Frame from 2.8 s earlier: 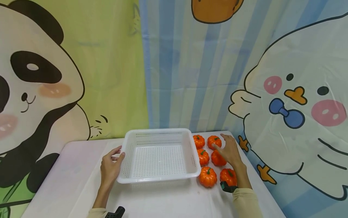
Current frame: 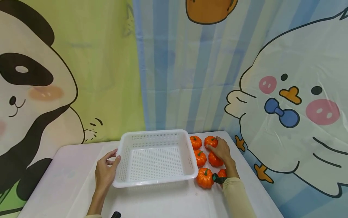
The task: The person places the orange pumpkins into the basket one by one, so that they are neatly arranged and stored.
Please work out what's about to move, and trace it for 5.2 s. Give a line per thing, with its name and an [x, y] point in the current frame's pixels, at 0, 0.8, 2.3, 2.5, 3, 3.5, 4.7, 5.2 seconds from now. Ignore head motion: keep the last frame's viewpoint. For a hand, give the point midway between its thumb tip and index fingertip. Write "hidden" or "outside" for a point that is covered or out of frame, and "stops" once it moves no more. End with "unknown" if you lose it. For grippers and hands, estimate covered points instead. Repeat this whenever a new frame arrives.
small orange pumpkin: [212, 142] [212, 143] [214, 138] [214, 138] [214, 137] [213, 136] [207, 134] [204, 134]
right hand: [211, 142] [211, 143] [214, 138] [214, 138] [214, 136] [213, 135] [207, 133] [204, 134]

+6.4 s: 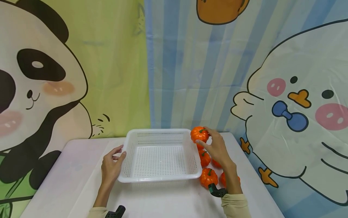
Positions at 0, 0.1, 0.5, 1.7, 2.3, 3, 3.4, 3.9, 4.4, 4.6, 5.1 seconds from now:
small orange pumpkin: [200, 135] [198, 136] [195, 137] [184, 142] [176, 146] [167, 152] [163, 154] [157, 157] [152, 160] [150, 162] [147, 165]
right hand: [199, 135] [198, 135] [195, 136] [182, 142] [175, 146] [165, 152] [161, 154] [155, 156] [149, 160] [148, 161] [145, 164]

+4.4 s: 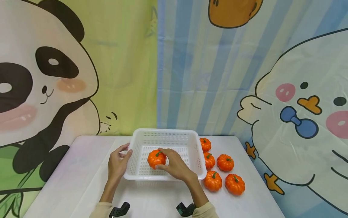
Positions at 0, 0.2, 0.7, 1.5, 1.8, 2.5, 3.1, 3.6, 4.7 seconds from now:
small orange pumpkin: [157, 159] [155, 161] [153, 164] [149, 166] [147, 167] stops
right hand: [155, 159] [153, 160] [150, 163] [146, 166] [146, 169] [145, 169] [145, 169] [150, 162] [171, 150]

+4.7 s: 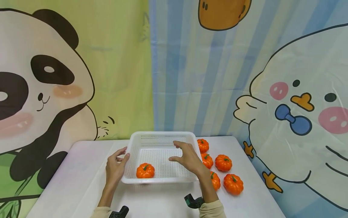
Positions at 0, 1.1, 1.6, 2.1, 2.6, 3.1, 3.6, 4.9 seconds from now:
right hand: [169, 152] [186, 144] [194, 143] [199, 142] [203, 143] stops

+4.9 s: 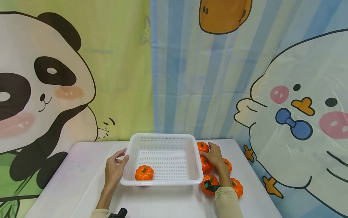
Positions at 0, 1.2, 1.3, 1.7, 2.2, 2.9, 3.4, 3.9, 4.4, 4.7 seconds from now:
small orange pumpkin: [202, 148] [202, 148] [202, 148] [202, 148] [203, 146] [204, 146] [205, 145] [205, 144] stops
right hand: [203, 148] [202, 148] [202, 148] [202, 148] [202, 147] [204, 145] [206, 145] [206, 143] stops

